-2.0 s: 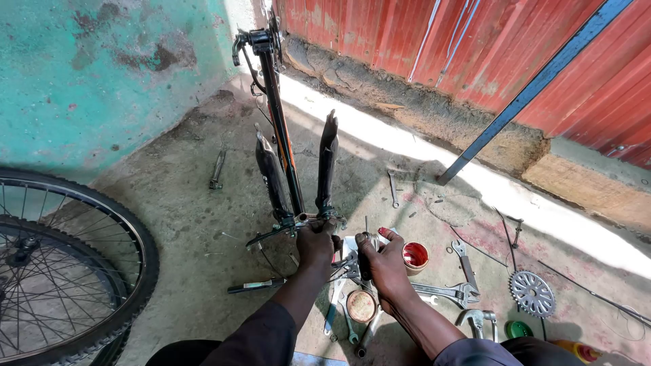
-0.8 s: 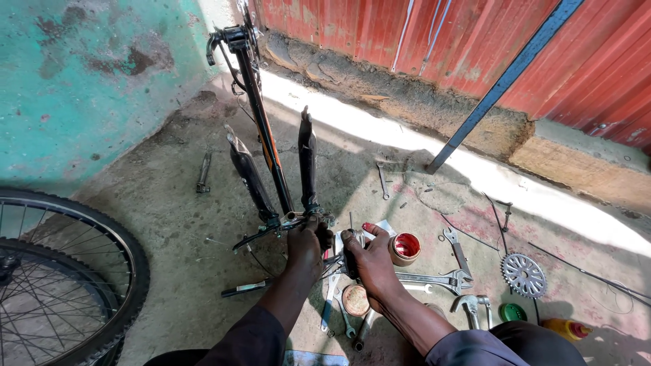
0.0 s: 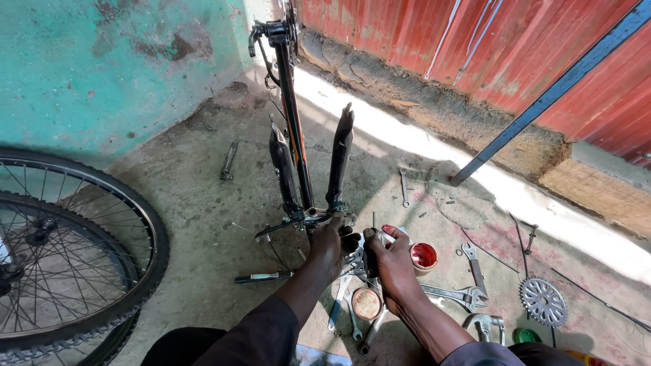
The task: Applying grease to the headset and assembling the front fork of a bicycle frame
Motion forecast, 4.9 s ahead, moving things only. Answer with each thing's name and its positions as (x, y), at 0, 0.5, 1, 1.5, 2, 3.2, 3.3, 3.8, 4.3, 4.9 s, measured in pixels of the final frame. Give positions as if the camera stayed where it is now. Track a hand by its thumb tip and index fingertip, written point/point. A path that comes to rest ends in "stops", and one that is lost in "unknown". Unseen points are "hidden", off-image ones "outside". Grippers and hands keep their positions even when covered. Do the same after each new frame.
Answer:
black brake arm with coil spring: (370, 256) (368, 258) (368, 255) (363, 257) (364, 259) (364, 257) (365, 257) (364, 257) (365, 256) (375, 239)
right hand: (370, 232)/(382, 231) (370, 239)/(381, 232) (367, 233)/(380, 229) (363, 233)/(373, 233) (363, 236)/(371, 234) (365, 236)/(367, 233) (364, 237)/(368, 233) (365, 234)/(366, 233) (366, 234)/(365, 234) (364, 235)/(387, 215)

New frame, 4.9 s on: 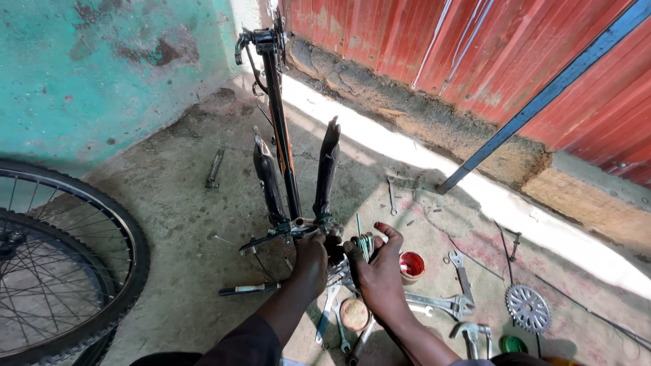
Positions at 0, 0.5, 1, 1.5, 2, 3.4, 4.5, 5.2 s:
black brake arm with coil spring: (362, 250) (351, 255) (345, 261) (365, 248) (365, 249) (364, 250) (335, 271) (293, 283)
left hand: (322, 235)/(332, 235) (326, 229)/(334, 233) (324, 228)/(330, 235) (324, 225)/(333, 235) (328, 226)/(333, 236) (325, 228)/(332, 228) (323, 246)/(342, 256) (286, 246)/(290, 250)
right hand: (352, 247)/(375, 226) (332, 264)/(371, 223) (330, 264)/(364, 236) (350, 249)/(390, 218) (351, 247)/(390, 218) (352, 247)/(387, 219) (333, 287)/(355, 234) (360, 243)/(395, 214)

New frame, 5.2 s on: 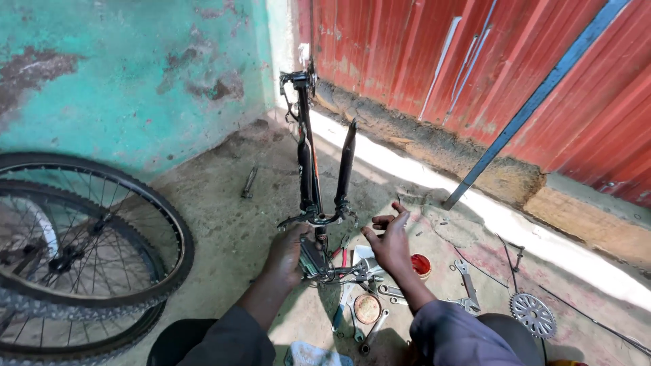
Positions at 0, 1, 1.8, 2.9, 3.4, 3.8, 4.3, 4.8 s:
black brake arm with coil spring: (310, 256) (338, 220) (337, 226) (312, 264) (318, 244) (327, 246) stops
left hand: (306, 226)/(309, 230) (344, 212)/(335, 210) (343, 223)/(340, 217) (310, 235)/(307, 235) (320, 235)/(322, 235) (326, 241)/(327, 243) stops
right hand: (366, 230)/(395, 208) (348, 212)/(360, 188) (348, 218)/(359, 194) (349, 214)/(371, 201) (335, 205)/(360, 181) (335, 206)/(356, 190) (345, 205)/(357, 190) (338, 213)/(357, 183)

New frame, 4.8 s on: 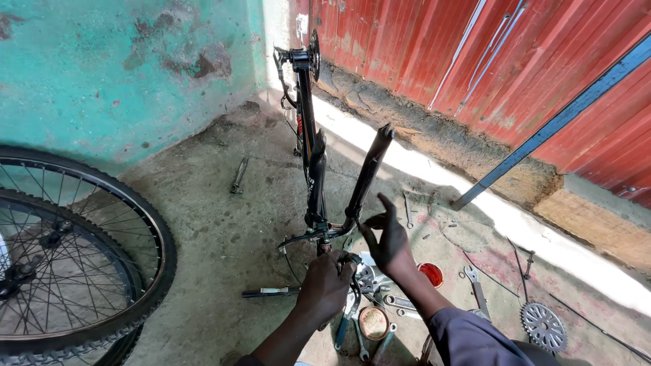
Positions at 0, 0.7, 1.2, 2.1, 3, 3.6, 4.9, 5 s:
right hand: (361, 228)/(384, 194) (373, 227)/(376, 207) (370, 245)/(358, 218) (372, 237)/(359, 215) (372, 237)/(358, 228) (371, 241)/(354, 219) (372, 239)/(361, 220) (373, 239)/(359, 223)

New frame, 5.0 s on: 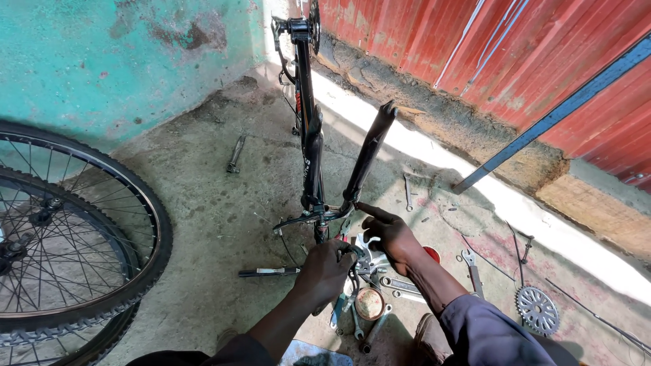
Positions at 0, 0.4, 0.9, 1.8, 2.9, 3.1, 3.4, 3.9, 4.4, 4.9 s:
black brake arm with coil spring: (349, 258) (345, 252) (340, 252) (341, 243) (350, 251) (349, 249) (344, 249) (347, 244) (348, 241) (346, 238)
small silver bolt: hidden hidden hidden (311, 230) (325, 238) (322, 233) (319, 233) (319, 235) (321, 236) (310, 232)
left hand: (349, 256)/(344, 249) (339, 241)/(337, 238) (341, 247)/(342, 244) (342, 223)/(351, 211) (357, 231)/(358, 229) (351, 224)/(351, 224) (347, 226)/(351, 225) (353, 227)/(354, 214) (344, 217)/(354, 208) (334, 214)/(348, 210)
right hand: (372, 222)/(358, 205) (371, 222)/(367, 203) (368, 226)/(359, 204) (363, 242)/(372, 200) (382, 216)/(388, 193) (373, 224)/(383, 195) (362, 235)/(377, 196) (363, 235)/(383, 195) (365, 238)/(381, 195) (364, 235)/(377, 197)

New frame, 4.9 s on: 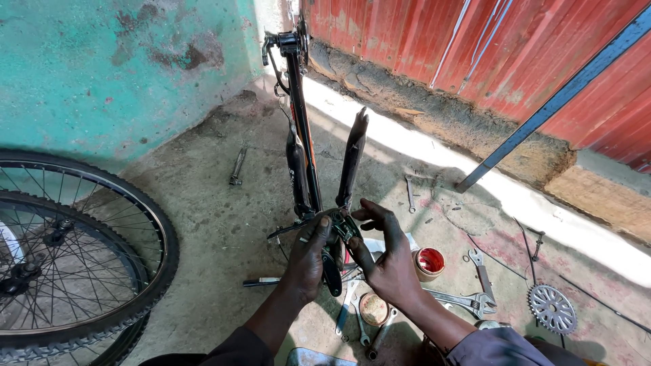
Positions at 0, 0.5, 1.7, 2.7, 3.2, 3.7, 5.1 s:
black brake arm with coil spring: (337, 244) (336, 248) (333, 245) (336, 246) (338, 245) (344, 243) (350, 255)
small silver bolt: (303, 240) (304, 240) (300, 236) (306, 238) (310, 241) (323, 249) hidden
left hand: (326, 221)/(340, 216) (329, 220)/(345, 220) (322, 216)/(339, 211) (330, 222)/(342, 213) (337, 223)/(347, 218) (347, 229)/(351, 224) (359, 228)/(353, 235)
right hand: (352, 241)/(364, 202) (346, 249)/(344, 215) (354, 262)/(339, 209) (351, 256)/(344, 219) (345, 255)/(342, 220) (383, 226)/(360, 225) (357, 251)/(362, 241)

